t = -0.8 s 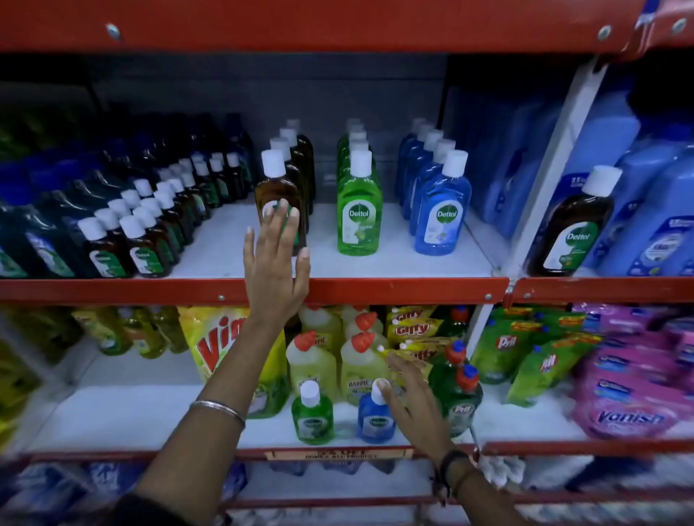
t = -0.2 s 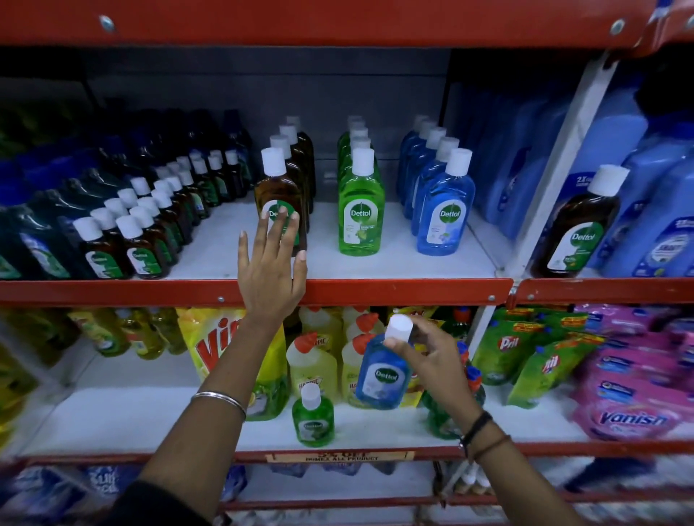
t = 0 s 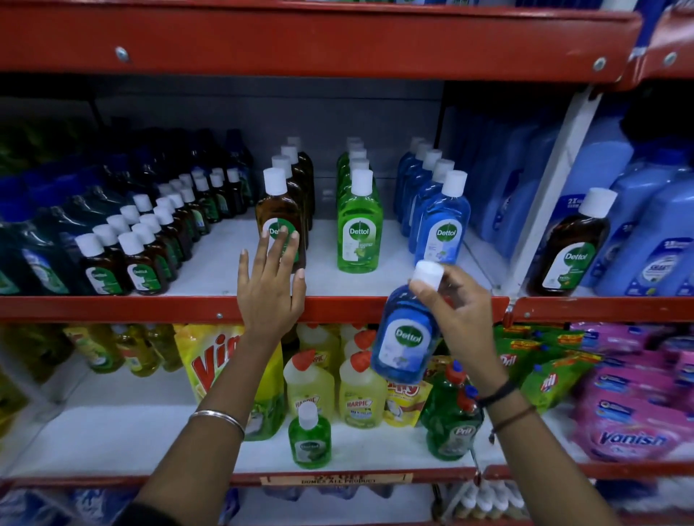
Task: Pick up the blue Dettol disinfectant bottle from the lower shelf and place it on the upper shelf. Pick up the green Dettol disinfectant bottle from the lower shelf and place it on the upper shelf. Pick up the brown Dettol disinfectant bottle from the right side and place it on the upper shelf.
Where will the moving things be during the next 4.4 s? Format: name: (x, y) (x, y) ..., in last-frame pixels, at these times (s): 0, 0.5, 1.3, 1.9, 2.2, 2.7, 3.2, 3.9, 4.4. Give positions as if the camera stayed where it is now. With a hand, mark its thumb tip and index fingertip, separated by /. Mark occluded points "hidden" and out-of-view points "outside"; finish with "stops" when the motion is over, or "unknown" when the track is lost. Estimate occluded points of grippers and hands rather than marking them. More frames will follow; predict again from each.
blue Dettol bottle: (408, 330) (456, 239) (451, 244) stops
green Dettol bottle: (310, 438) (310, 438) (310, 438) (314, 429) (342, 376) (369, 234) (361, 244) stops
left hand: (298, 268)/(291, 232) (295, 269)/(291, 234) (289, 275)/(284, 239) (290, 275)/(287, 240) (291, 275)/(287, 238) (290, 274)/(287, 239) (290, 275)/(287, 240) (290, 275)/(283, 245) (288, 277)/(279, 243)
right hand: (413, 284)/(415, 269) (463, 184)/(471, 182) (382, 328)/(383, 307) (310, 419)/(313, 395) (336, 352)/(345, 322) (371, 192)/(385, 171) (365, 214)/(370, 197) (584, 199)/(610, 185) (572, 186)/(613, 171)

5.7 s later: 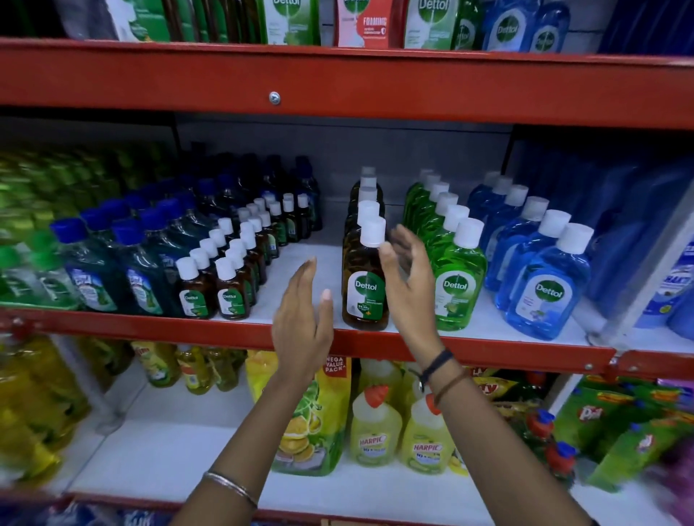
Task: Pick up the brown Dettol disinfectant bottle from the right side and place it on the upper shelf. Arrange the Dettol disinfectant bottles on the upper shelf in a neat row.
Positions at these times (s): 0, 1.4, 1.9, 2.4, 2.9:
blue Dettol bottle: (550, 289) (550, 289) (550, 289) (559, 290) (567, 294)
left hand: (327, 288)/(313, 257) (447, 276)/(444, 246) (539, 312)/(524, 277) (565, 277)/(530, 257) (566, 289)/(544, 264)
right hand: (381, 244)/(393, 227) (526, 278)/(482, 263) (614, 308)/(591, 277) (629, 295)/(594, 278) (665, 295)/(593, 277)

